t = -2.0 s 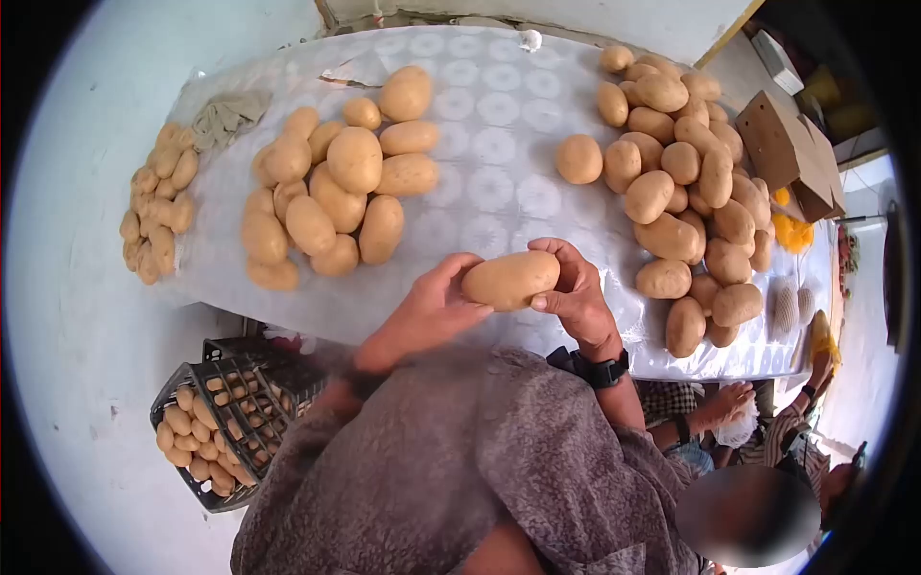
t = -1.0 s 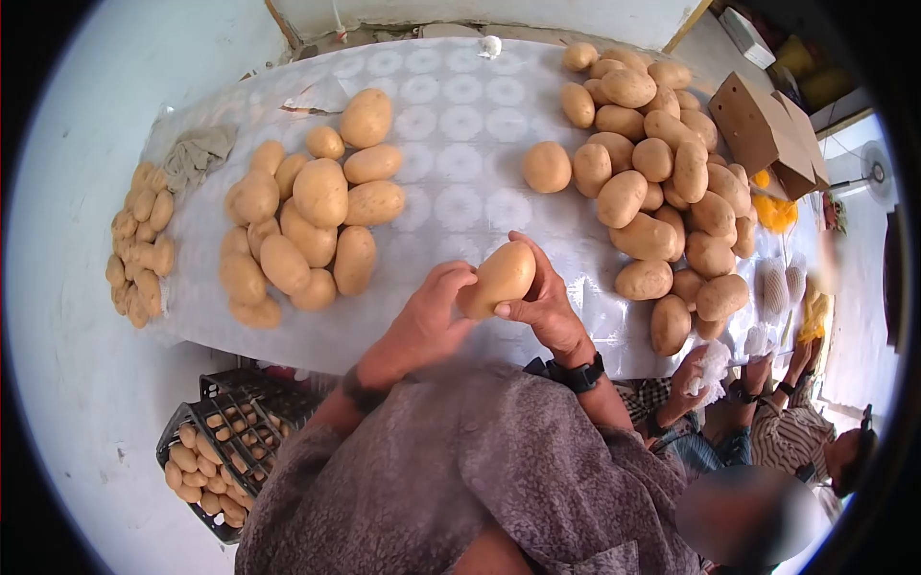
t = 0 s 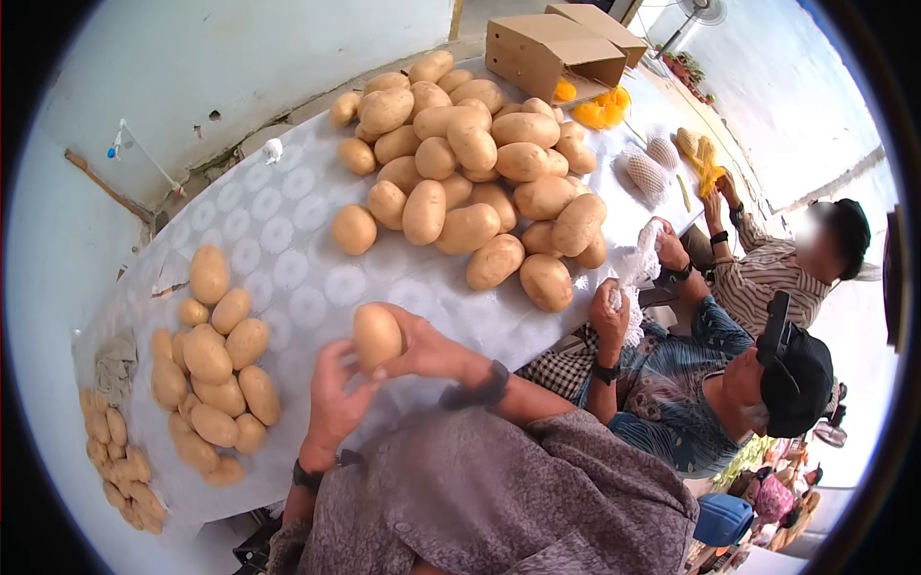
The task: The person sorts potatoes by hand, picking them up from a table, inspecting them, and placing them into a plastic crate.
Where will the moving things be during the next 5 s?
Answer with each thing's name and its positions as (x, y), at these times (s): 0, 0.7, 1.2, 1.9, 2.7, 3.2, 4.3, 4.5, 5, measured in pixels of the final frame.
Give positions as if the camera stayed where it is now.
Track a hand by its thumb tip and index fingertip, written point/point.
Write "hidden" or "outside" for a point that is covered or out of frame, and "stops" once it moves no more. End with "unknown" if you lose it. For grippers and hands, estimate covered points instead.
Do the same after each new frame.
oblong tan potato: (377, 336) (575, 262) (625, 225) hidden hidden hidden hidden hidden hidden
long oval potato: (213, 424) (213, 424) (213, 424) (213, 424) (209, 424) (218, 422) (313, 411) (306, 411) (331, 410)
left hand: (380, 375)/(355, 341) (393, 374)/(393, 351) (378, 378)/(377, 360) (319, 402)/(308, 387) (224, 413)/(190, 423) (213, 437)/(195, 417) (300, 434)/(301, 377) (286, 446)/(287, 375) (337, 450)/(303, 376)
right hand: (379, 377)/(361, 311) (561, 271)/(575, 233) (610, 236)/(631, 221) (617, 215)/(621, 215) (581, 191)/(594, 185) (427, 279)/(429, 255) (340, 419)/(332, 348) (324, 438)/(312, 382) (344, 447)/(325, 398)

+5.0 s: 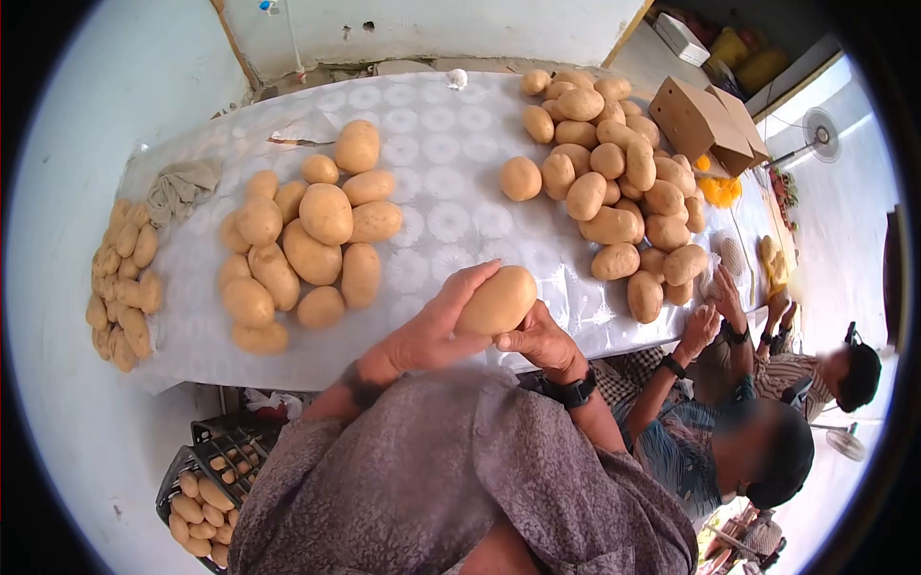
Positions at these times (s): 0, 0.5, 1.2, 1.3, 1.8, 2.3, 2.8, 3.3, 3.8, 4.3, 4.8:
long oval potato: (497, 303) (484, 313) (468, 314) (474, 317) (541, 295) (663, 252) (657, 238) stops
left hand: (490, 341)/(493, 261) (475, 348)/(488, 273) (463, 352)/(471, 280) (465, 349)/(476, 283) (497, 316)/(514, 273) (464, 308)/(472, 289) (439, 303)/(443, 286) (367, 306)/(369, 285) (260, 326)/(226, 325) (281, 310)/(240, 275) (262, 304)/(234, 274)
right hand: (495, 342)/(481, 294) (470, 347)/(477, 290) (457, 358)/(470, 290) (463, 355)/(474, 292) (525, 311)/(543, 279) (647, 250)/(670, 254) (639, 247)/(659, 253) (635, 248)/(658, 255) (509, 273)/(516, 261) (459, 310)/(459, 292) (459, 314)/(461, 297)

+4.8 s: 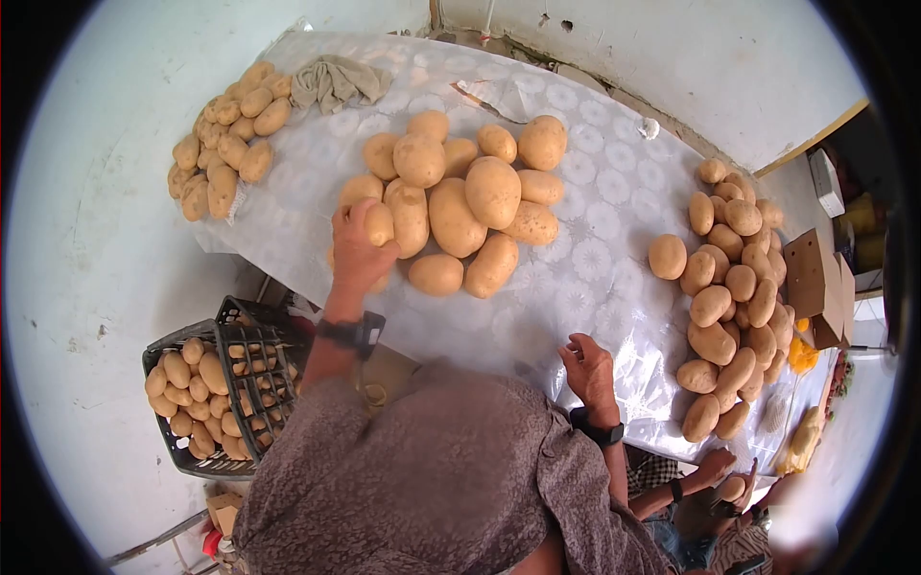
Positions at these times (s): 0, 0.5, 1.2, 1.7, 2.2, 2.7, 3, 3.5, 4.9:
plump oval potato: (370, 224) (475, 251) (590, 356) (705, 427) (740, 459) (731, 436) (730, 440) (742, 454) (747, 411)
left hand: (383, 240)/(371, 197) (433, 235)/(481, 213) (568, 305)/(606, 318) (697, 410)/(697, 400) (722, 461)/(713, 437) (714, 462)/(725, 415) (708, 458)/(719, 415) (689, 459)/(720, 431) (627, 390)/(631, 368)
right hand: (562, 350)/(571, 337) (567, 351)/(600, 307) (557, 395)/(619, 320) (696, 464)/(701, 393) (728, 491)/(737, 428) (701, 445)/(749, 414) (700, 444)/(747, 422) (718, 448)/(756, 448) (747, 420)/(741, 418)

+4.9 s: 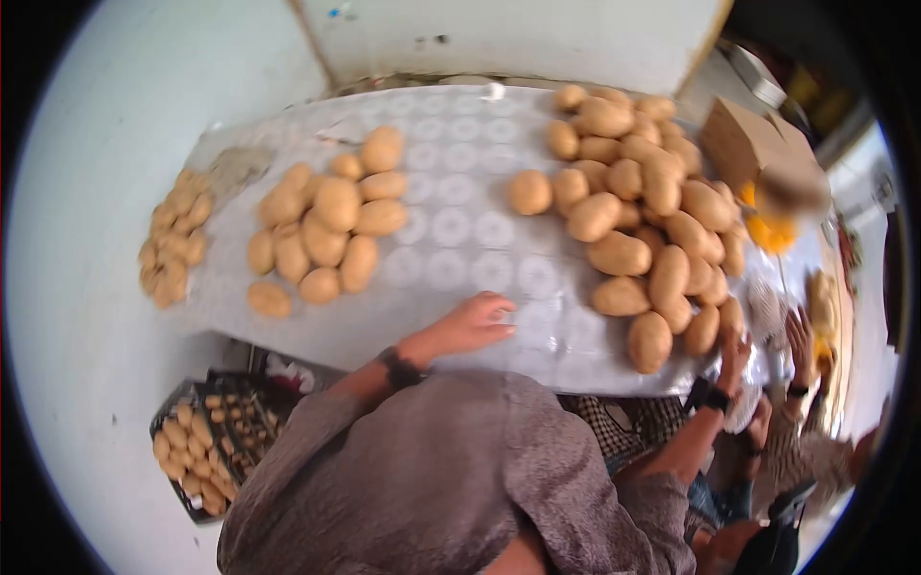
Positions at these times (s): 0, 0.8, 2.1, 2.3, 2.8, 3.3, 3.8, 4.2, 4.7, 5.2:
plump oval potato: (731, 318) (708, 327) (708, 327) (708, 327) (708, 327) hidden hidden hidden hidden hidden
long speckled potato: (269, 299) (269, 299) (278, 295) (330, 282) (436, 284) (515, 301) (618, 316) (685, 338) (707, 308) (710, 296)
left hand: (510, 332)/(513, 310) (328, 308)/(327, 303) (270, 305)/(265, 282) (320, 297)/(317, 258) (406, 315)/(416, 258) (405, 317)/(418, 293) (411, 306)/(421, 290) (416, 308)/(423, 295) (423, 312)/(431, 301) (416, 313)/(417, 299)
right hand: (735, 327)/(730, 329) (565, 256)/(576, 232) (453, 321)/(466, 293) (399, 316)/(413, 278) (429, 314)/(427, 268) (501, 327)/(529, 275) (585, 332)/(617, 304) (679, 336)/(682, 327) (705, 300)/(708, 306) (692, 296)/(714, 308)

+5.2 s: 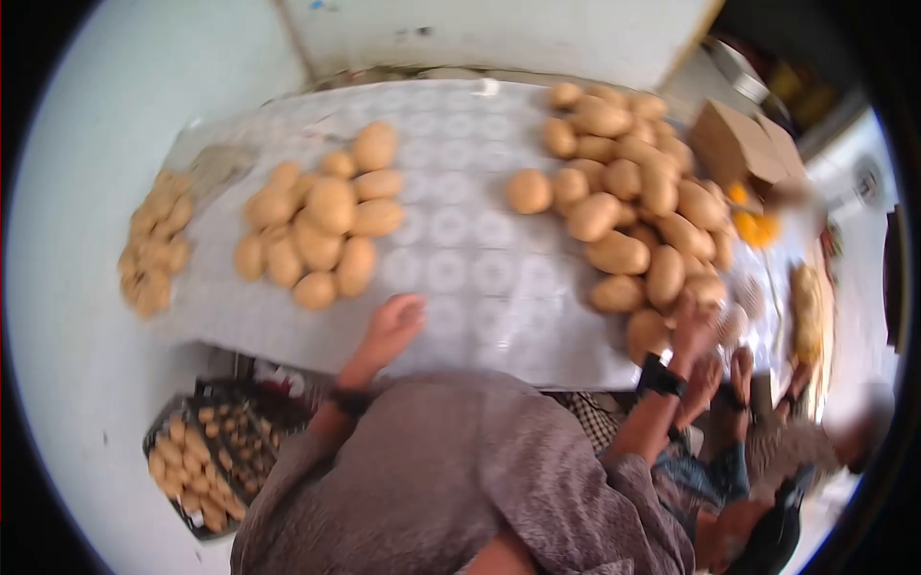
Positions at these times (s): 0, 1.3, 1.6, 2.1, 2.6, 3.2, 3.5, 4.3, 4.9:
short oval potato: (315, 290) (317, 299) (341, 288) (434, 309) (462, 312) (497, 306) (530, 300) (697, 281) (729, 248)
left hand: (422, 317)/(422, 302) (333, 310)/(302, 284) (354, 302)/(345, 277) (434, 321)/(437, 291) (443, 334)/(454, 285) (443, 325)/(452, 288) (426, 320)/(431, 294) (408, 324)/(411, 305) (404, 327)/(404, 311)
right hand: (687, 292)/(707, 302) (510, 327)/(520, 312) (480, 329)/(494, 294) (432, 346)/(446, 278) (457, 352)/(470, 274) (484, 345)/(497, 272) (508, 334)/(532, 270) (671, 285)/(709, 269) (709, 267)/(721, 250)

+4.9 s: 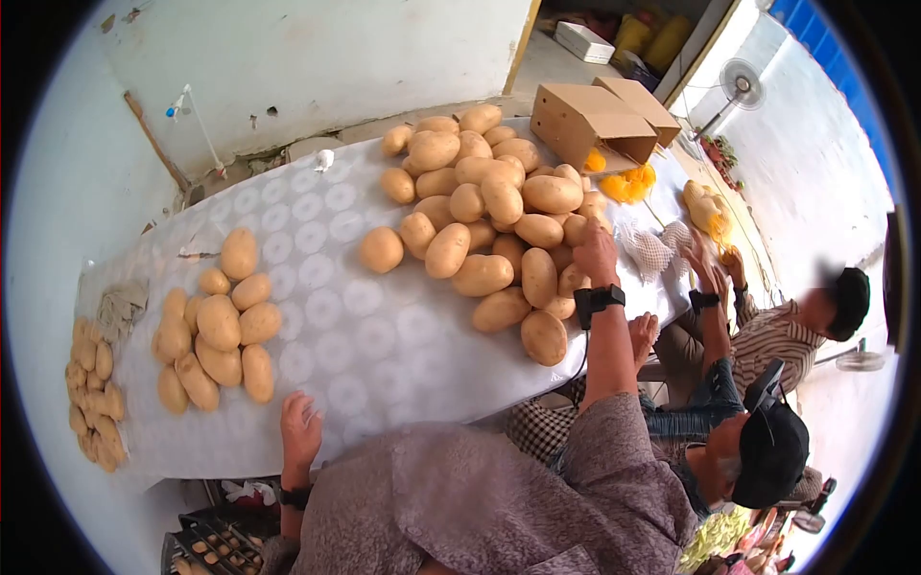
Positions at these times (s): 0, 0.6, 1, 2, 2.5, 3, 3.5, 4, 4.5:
short oval potato: (593, 221) (578, 231) stops
broad oval potato: (217, 322) (217, 322) (217, 322) (218, 322) (227, 317) (232, 337) (293, 364) (337, 345) (398, 315)
left hand: (317, 414)/(312, 399) (293, 417)/(286, 407) (236, 425)/(229, 420) (233, 348)/(202, 312) (235, 341)/(220, 301) (196, 344)/(207, 316) (231, 353)/(271, 340) (251, 372)/(295, 349) (287, 382)/(310, 366)
right hand: (583, 246)/(589, 225) (574, 231)/(597, 209) (437, 274)/(450, 247) (344, 389)/(342, 368) (343, 384)/(342, 365) (317, 386)/(312, 325) (294, 404)/(279, 329) (308, 384)/(323, 318) (363, 341)/(404, 285)

